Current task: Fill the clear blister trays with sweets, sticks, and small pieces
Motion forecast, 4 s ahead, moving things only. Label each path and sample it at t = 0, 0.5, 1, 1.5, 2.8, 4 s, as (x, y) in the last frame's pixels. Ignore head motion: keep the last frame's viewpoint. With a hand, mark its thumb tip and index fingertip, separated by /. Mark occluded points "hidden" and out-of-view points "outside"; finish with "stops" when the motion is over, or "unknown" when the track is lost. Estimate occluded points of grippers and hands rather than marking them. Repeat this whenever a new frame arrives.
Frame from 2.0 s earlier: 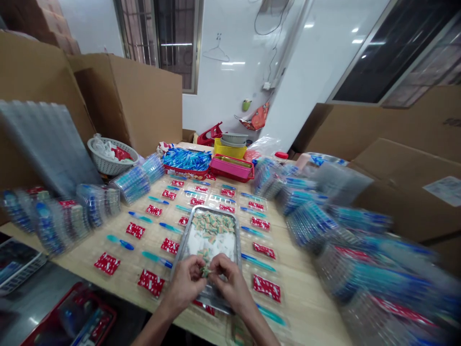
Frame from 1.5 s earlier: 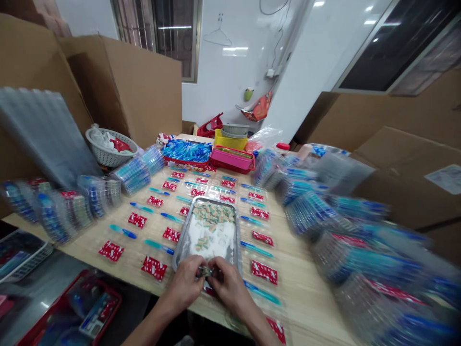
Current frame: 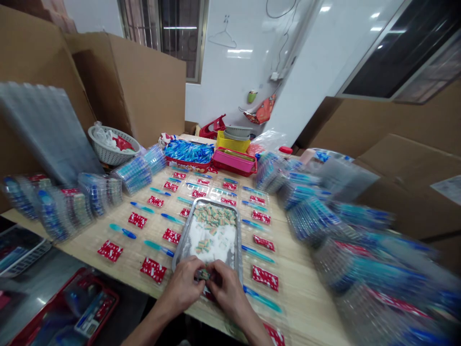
stack of small beige-green pieces: (203, 275) (205, 273) (196, 251) (137, 264) (132, 264) (132, 264)
left hand: (198, 280)/(205, 274) (199, 272)/(205, 276) (179, 264)/(182, 268) (153, 291)/(155, 274) (166, 272)/(171, 266) (201, 239)/(205, 242)
right hand: (211, 282)/(207, 277) (212, 281)/(204, 280) (195, 254)/(197, 255) (138, 256)/(134, 258) (190, 246)/(187, 244) (217, 246)/(211, 243)

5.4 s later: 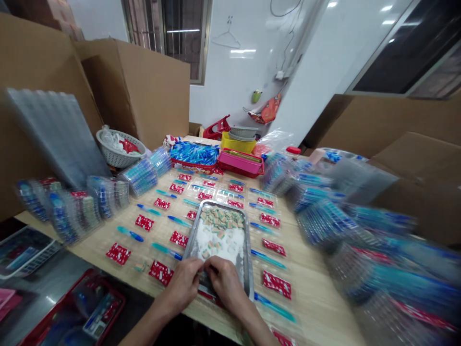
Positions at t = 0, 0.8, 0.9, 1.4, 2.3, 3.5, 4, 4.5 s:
stack of small beige-green pieces: (204, 266) (202, 266) (202, 267) (201, 274) (191, 246) (162, 231) stops
left hand: (193, 278)/(201, 278) (193, 279)/(201, 276) (193, 279)/(202, 275) (193, 282)/(201, 275) (179, 263)/(184, 256) (162, 249)/(166, 239) (195, 249)/(198, 252) (206, 244)/(213, 245)
right hand: (211, 269)/(203, 275) (209, 259)/(203, 260) (210, 265)/(203, 268) (210, 282)/(204, 279) (193, 247)/(194, 247) (164, 232)/(164, 232) (221, 245)/(217, 245) (226, 248)/(219, 248)

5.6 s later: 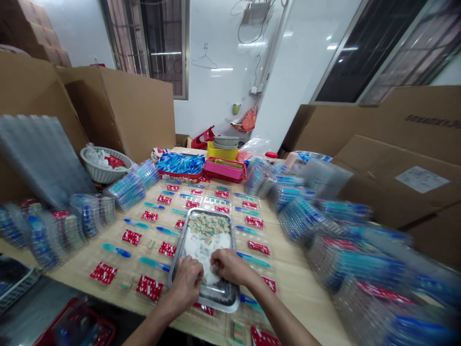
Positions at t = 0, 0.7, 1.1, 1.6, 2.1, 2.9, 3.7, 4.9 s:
stack of small beige-green pieces: (212, 267) (204, 271) (202, 277) (190, 276) (190, 279) (190, 278) (169, 218) (167, 220)
left hand: (193, 282)/(202, 280) (185, 275)/(192, 274) (185, 278)/(192, 277) (179, 280)/(188, 276) (185, 284)/(191, 278) (184, 289)/(192, 276) (177, 267)/(179, 251) (183, 272)/(187, 275)
right hand: (222, 269)/(213, 268) (209, 276)/(204, 275) (211, 281)/(204, 277) (200, 283)/(193, 279) (201, 286)/(194, 280) (199, 286)/(188, 283) (170, 218)/(169, 217) (191, 218)/(188, 221)

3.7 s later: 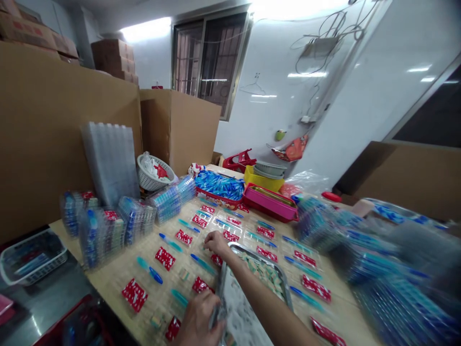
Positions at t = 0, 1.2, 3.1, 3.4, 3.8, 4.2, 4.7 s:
stack of small beige-green pieces: hidden hidden (236, 270) (239, 275) (250, 296) (255, 305) (253, 320)
left hand: (214, 323)/(217, 300) (225, 339)/(230, 345) (230, 322)/(237, 327) (232, 317)/(237, 322) (246, 309)/(254, 312) (245, 316)/(249, 318) (251, 320)/(248, 319)
right hand: (206, 247)/(204, 245) (235, 259)/(229, 260) (245, 281)/(236, 277) (249, 287)/(240, 285) (255, 305)/(254, 301) (265, 312)/(260, 308) (259, 325)/(259, 320)

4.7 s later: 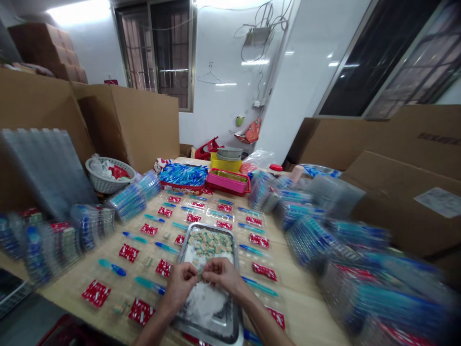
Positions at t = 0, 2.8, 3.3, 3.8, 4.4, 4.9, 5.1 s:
stack of small beige-green pieces: (201, 276) (210, 216) (209, 219) (209, 219) hidden hidden hidden
left hand: (199, 277)/(198, 278) (196, 276)/(200, 262) unknown
right hand: (203, 278)/(205, 275) (213, 217)/(210, 215) (213, 219)/(209, 219) (213, 219)/(210, 219) (215, 226)/(212, 227) (211, 260)/(211, 257) (212, 258)/(209, 255)

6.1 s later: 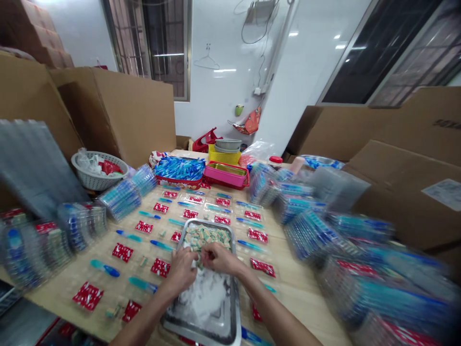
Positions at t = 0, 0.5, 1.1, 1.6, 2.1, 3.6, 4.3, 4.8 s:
stack of small beige-green pieces: (198, 259) (201, 262) (202, 268) (203, 269) (202, 267) (202, 266) (198, 267) (198, 275)
left hand: (191, 268)/(197, 262) (192, 272)/(199, 267) (197, 274)/(201, 272) (195, 270)/(198, 273) (196, 272)/(199, 274) (201, 264)/(193, 264) (193, 273)/(199, 276) (193, 277)/(200, 278)
right hand: (209, 263)/(202, 263) (211, 270)/(204, 268) (215, 272)/(209, 270) (210, 278)/(210, 275) (213, 276)/(208, 274) (208, 268)/(205, 269) (206, 254)/(199, 253) (206, 248)/(200, 251)

